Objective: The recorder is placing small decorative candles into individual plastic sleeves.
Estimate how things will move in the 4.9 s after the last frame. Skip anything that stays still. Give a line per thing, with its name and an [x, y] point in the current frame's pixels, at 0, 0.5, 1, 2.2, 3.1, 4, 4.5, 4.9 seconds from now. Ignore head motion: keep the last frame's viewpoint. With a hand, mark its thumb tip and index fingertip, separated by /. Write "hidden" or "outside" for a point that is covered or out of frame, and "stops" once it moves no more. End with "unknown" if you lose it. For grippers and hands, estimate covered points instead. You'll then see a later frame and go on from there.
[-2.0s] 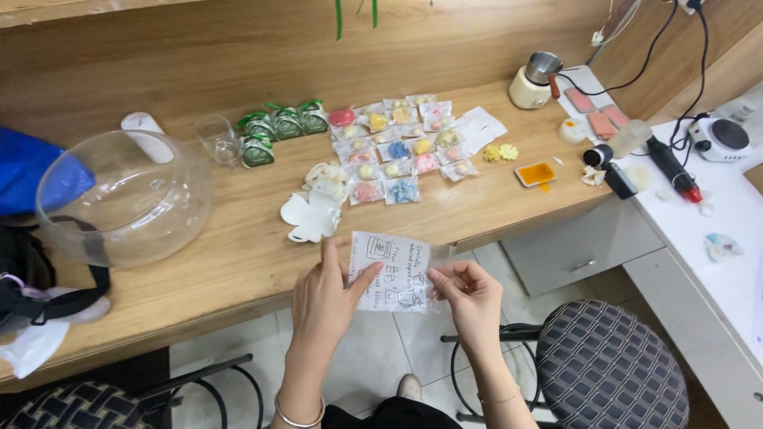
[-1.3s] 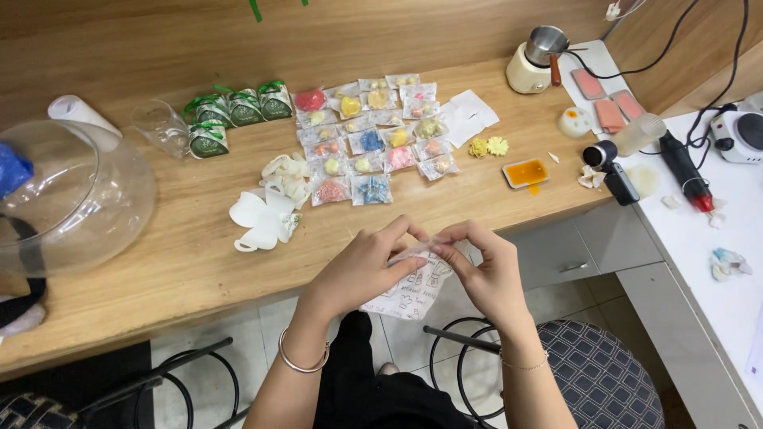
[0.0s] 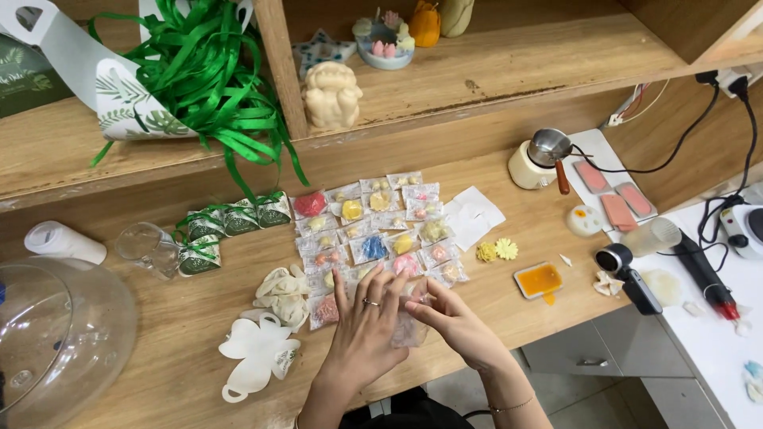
printed plastic sleeve: [410, 315] [401, 316] [391, 321] [423, 308] [421, 308] [450, 336] [420, 310] [446, 330]
pale green tulip candle: [455, 14] [455, 14] outside [449, 298] [437, 316] [430, 325] [409, 307] [440, 339]
left hand: [407, 352]/[406, 270] [430, 332]/[402, 280] [418, 333]/[385, 286] [438, 345]/[418, 263] [417, 327]/[373, 267] [450, 349]/[448, 310] [420, 307]/[415, 295] [436, 327]/[437, 308]
right hand: [411, 306]/[407, 300] [542, 93]/[556, 76] [469, 19]/outside [460, 294]/[454, 279] [445, 326]/[438, 312] [439, 320]/[444, 301] [453, 308]/[450, 295] [457, 337]/[464, 329]

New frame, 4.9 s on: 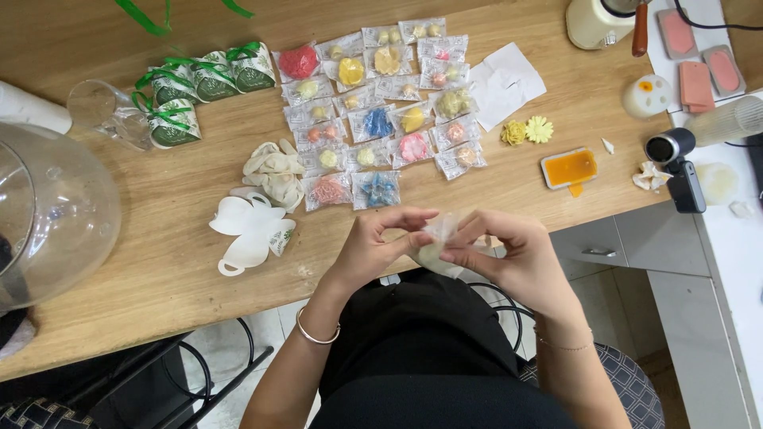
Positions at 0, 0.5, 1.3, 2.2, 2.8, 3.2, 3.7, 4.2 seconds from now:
printed plastic sleeve: [438, 245] [465, 223] [435, 213] [472, 214] [501, 210] [480, 187] [406, 165] [389, 179]
pale green tulip candle: [430, 253] [455, 246] [431, 229] [471, 225] [502, 213] [483, 186] [404, 165] [388, 180]
left hand: [427, 239]/[432, 217] [433, 211]/[430, 209] [387, 196]/[386, 193] [457, 248]/[465, 214] [475, 238]/[463, 207] [466, 215]/[433, 192] [389, 262]/[374, 256] [353, 309]/[349, 304]
right hand: [447, 257]/[458, 250] [519, 193]/[545, 179] [465, 201]/[466, 202] [487, 207]/[485, 211] [503, 200]/[482, 206] [473, 214]/[465, 196] [401, 176]/[404, 173] [396, 169]/[427, 171]

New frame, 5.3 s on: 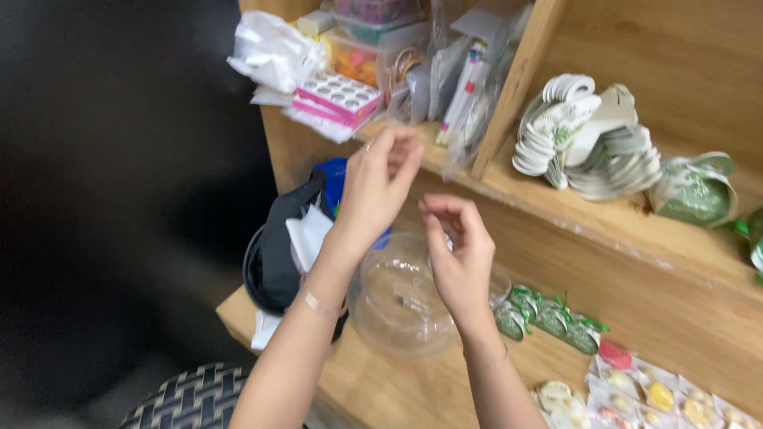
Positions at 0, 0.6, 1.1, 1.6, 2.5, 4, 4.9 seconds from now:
printed plastic sleeve: hidden hidden [404, 58] [415, 314] outside outside outside
left hand: [419, 151]/[413, 135] [428, 93]/[413, 87] [379, 94]/[379, 93] [375, 302]/[375, 281] outside outside outside
right hand: [429, 218]/[431, 202] [432, 111]/[446, 73] [439, 112]/[475, 65] [442, 326]/[445, 305] outside outside outside

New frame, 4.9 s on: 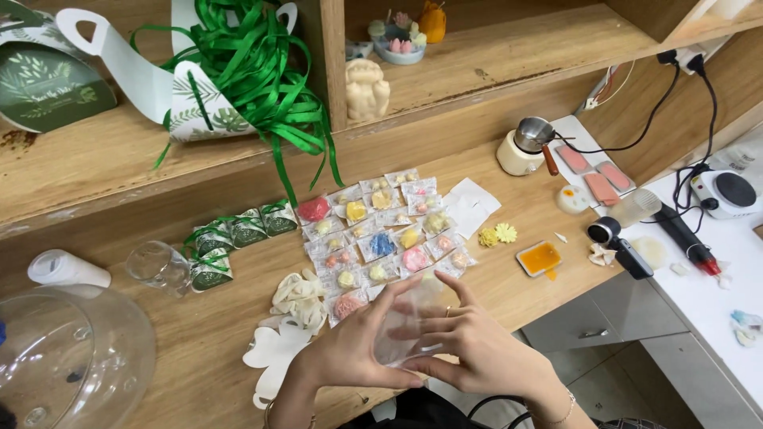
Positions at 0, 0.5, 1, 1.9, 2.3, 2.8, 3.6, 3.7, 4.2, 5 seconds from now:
orange tulip candle: [433, 21] [433, 14] [498, 116] [453, 262] [455, 255] [446, 262] [434, 288] [432, 298] [420, 310] [433, 314]
printed plastic sleeve: [411, 319] [380, 314] [391, 309] [410, 311] [410, 309] [412, 305] [417, 300] [418, 302] [435, 311] [437, 320]
left hand: [419, 391]/[417, 277] [404, 339]/[366, 271] [421, 326]/[380, 269] [436, 340]/[400, 275] [434, 339]/[402, 272] [432, 336]/[401, 267] [415, 323]/[417, 257] [414, 324]/[416, 257] [436, 338]/[432, 270] [427, 313]/[422, 298]
right hand: [414, 369]/[406, 355] [439, 7]/outside [486, 137]/[507, 92] [456, 276]/[460, 245] [473, 246]/[451, 236] [463, 249]/[433, 259] [447, 286]/[439, 272] [445, 289]/[439, 281] [439, 311]/[437, 300] [445, 325]/[428, 288]

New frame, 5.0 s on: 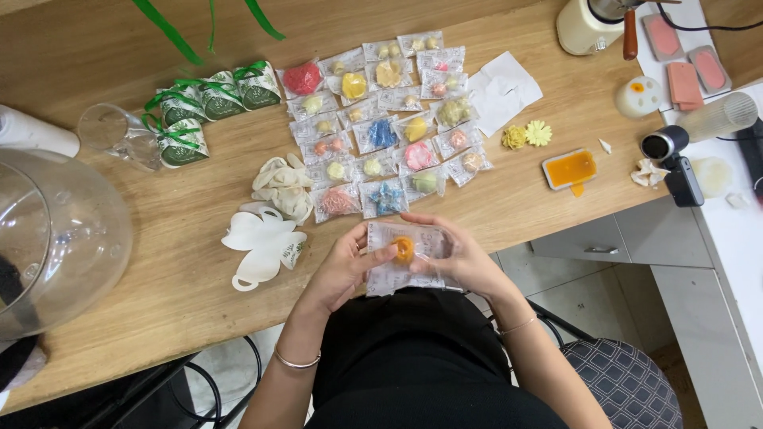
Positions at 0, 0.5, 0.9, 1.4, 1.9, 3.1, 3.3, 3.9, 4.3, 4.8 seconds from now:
orange tulip candle: [403, 250] [390, 235] [396, 253] [427, 244] [427, 244] [451, 246] [456, 246] [458, 221] [479, 178] [465, 166]
printed plastic sleeve: [404, 259] [404, 243] [409, 250] [443, 234] [440, 238] [457, 234] [458, 237] [460, 218] [482, 179] [468, 164]
left hand: [393, 250]/[396, 227] [397, 247]/[381, 201] [356, 227]/[379, 206] [413, 232]/[420, 233] [413, 222]/[414, 227] [455, 266]/[453, 212] [454, 259]/[453, 220] [455, 238]/[441, 218] [454, 227]/[435, 216] [427, 247]/[418, 243]
right hand: [408, 270]/[401, 220] [427, 241]/[429, 204] [442, 245]/[451, 231] [477, 231]/[499, 207] [479, 223]/[475, 222] [470, 217]/[472, 218] [466, 222]/[481, 214] [469, 232]/[461, 215] [484, 180]/[481, 177] [469, 165]/[496, 155]

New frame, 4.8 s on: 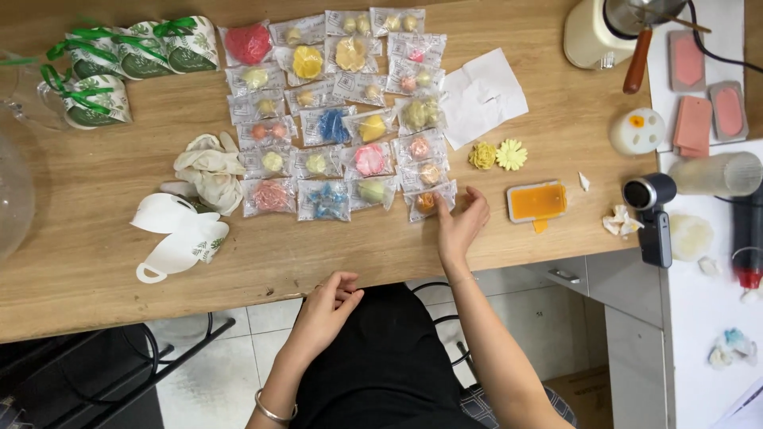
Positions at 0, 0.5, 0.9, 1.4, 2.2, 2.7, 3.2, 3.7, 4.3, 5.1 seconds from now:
printed plastic sleeve: hidden hidden hidden hidden hidden hidden outside outside outside [212, 427]
left hand: [360, 292]/[356, 280] [344, 324]/[338, 308] [151, 419]/[150, 400] outside unknown
right hand: [435, 195]/[469, 189] [456, 206]/[472, 200] [259, 262]/[254, 251] outside unknown

